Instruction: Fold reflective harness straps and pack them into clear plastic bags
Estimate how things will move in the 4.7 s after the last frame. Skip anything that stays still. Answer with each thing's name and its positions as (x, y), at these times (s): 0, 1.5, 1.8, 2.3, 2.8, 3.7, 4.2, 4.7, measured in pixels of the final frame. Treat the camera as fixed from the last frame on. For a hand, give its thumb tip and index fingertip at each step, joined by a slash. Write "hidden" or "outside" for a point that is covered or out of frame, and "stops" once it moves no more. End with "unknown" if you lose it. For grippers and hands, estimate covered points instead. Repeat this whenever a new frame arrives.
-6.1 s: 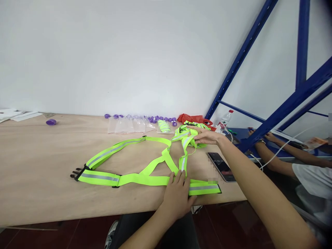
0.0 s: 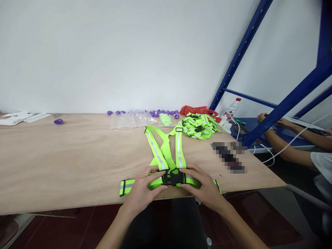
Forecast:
left hand: (165, 185)/(166, 172) (120, 182)/(121, 168) (123, 181)/(126, 168) (113, 192)/(122, 174) (115, 195)/(121, 178) (139, 184)/(137, 170) (149, 172)/(145, 158) (177, 179)/(182, 166)
right hand: (182, 182)/(179, 170) (205, 184)/(200, 171) (205, 178)/(199, 164) (207, 182)/(199, 170) (168, 192)/(163, 179) (138, 211)/(137, 192) (154, 193)/(150, 183) (177, 192)/(170, 186)

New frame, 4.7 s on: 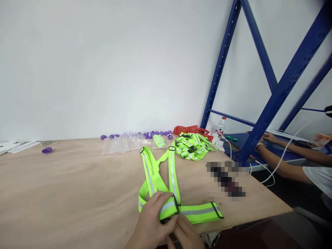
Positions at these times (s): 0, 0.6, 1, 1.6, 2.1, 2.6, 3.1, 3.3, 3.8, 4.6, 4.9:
neon green reflective harness: (160, 188) (161, 189) (161, 188) (161, 189) (161, 188) (161, 189) (160, 185) (159, 184) (158, 185) (162, 203) (163, 202)
left hand: (170, 213)/(174, 195) (174, 223)/(178, 205) (176, 220)/(181, 207) (189, 240)/(180, 206) (188, 238)/(181, 205) (187, 240)/(181, 208) (185, 248)/(179, 228) outside/(183, 228) (155, 230)/(161, 215) (149, 247)/(157, 242) (152, 241)/(158, 238)
right hand: (172, 232)/(163, 224) (182, 222)/(182, 226) (185, 225)/(182, 225) (185, 224)/(180, 223) (212, 216)/(203, 198) (207, 204)/(200, 186) (147, 235)/(138, 220) (149, 231)/(139, 219) (157, 218)/(142, 211) (182, 244)/(171, 235) (181, 242)/(172, 229)

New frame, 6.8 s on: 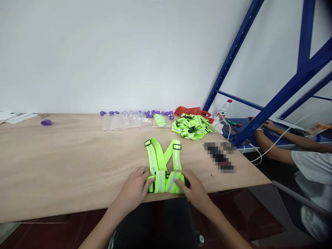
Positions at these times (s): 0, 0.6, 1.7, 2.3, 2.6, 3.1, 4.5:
neon green reflective harness: (165, 172) (165, 170) (164, 174) (162, 175) (161, 186) (164, 177) (164, 183)
left hand: (153, 177)/(153, 181) (149, 189)/(156, 179) (151, 189)/(159, 177) (158, 198)/(159, 173) (151, 201)/(157, 185) (153, 173)/(154, 173) (161, 173)/(163, 170)
right hand: (177, 178)/(176, 173) (176, 187)/(173, 175) (174, 181)/(172, 176) (172, 172)/(171, 170) (173, 198)/(167, 185) (173, 175)/(173, 171) (161, 178)/(165, 166)

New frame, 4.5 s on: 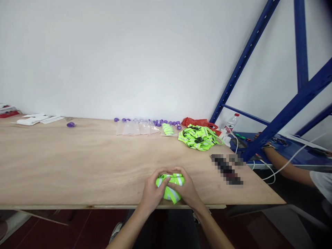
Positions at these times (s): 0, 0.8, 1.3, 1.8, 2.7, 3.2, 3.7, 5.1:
neon green reflective harness: (170, 187) (175, 180) (190, 176) (191, 178) (195, 174) (190, 177) (189, 168) (183, 171)
clear plastic bag: (152, 128) (152, 128) (152, 128) (155, 129) (179, 148) (186, 147) (181, 139) (170, 145)
left hand: (168, 177)/(170, 174) (173, 166)/(171, 160) (158, 143)/(161, 136) (154, 130)/(156, 131) (177, 166)/(186, 163) (186, 165)/(191, 168) (182, 158)/(181, 157) (183, 168)/(181, 160)
right hand: (168, 182)/(172, 171) (172, 172)/(172, 172) (193, 169)/(193, 169) (196, 170)/(193, 172) (198, 167)/(198, 168) (190, 165)/(190, 165) (196, 164)/(195, 164) (191, 166)/(190, 166)

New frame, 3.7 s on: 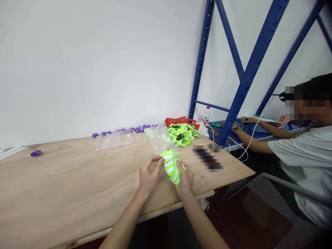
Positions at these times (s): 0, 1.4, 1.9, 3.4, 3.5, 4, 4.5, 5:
neon green reflective harness: (172, 166) (166, 170) (163, 172) (154, 163) (150, 165) (147, 163) (148, 160) (146, 160)
clear plastic bag: (158, 140) (148, 148) (142, 154) (150, 162) (148, 165) (146, 164) stops
left hand: (161, 159)/(162, 158) (164, 168)/(163, 160) (163, 166)/(159, 159) (168, 174)/(164, 167) (167, 175)/(166, 168) (167, 176)/(164, 169) (161, 177)/(159, 167) (154, 167)/(154, 162)
right hand: (177, 160)/(178, 160) (172, 164)/(173, 164) (168, 166)/(169, 166) (166, 172)/(167, 164) (165, 172)/(167, 166) (167, 174)/(164, 172) (162, 174)/(159, 174) (158, 176)/(155, 175)

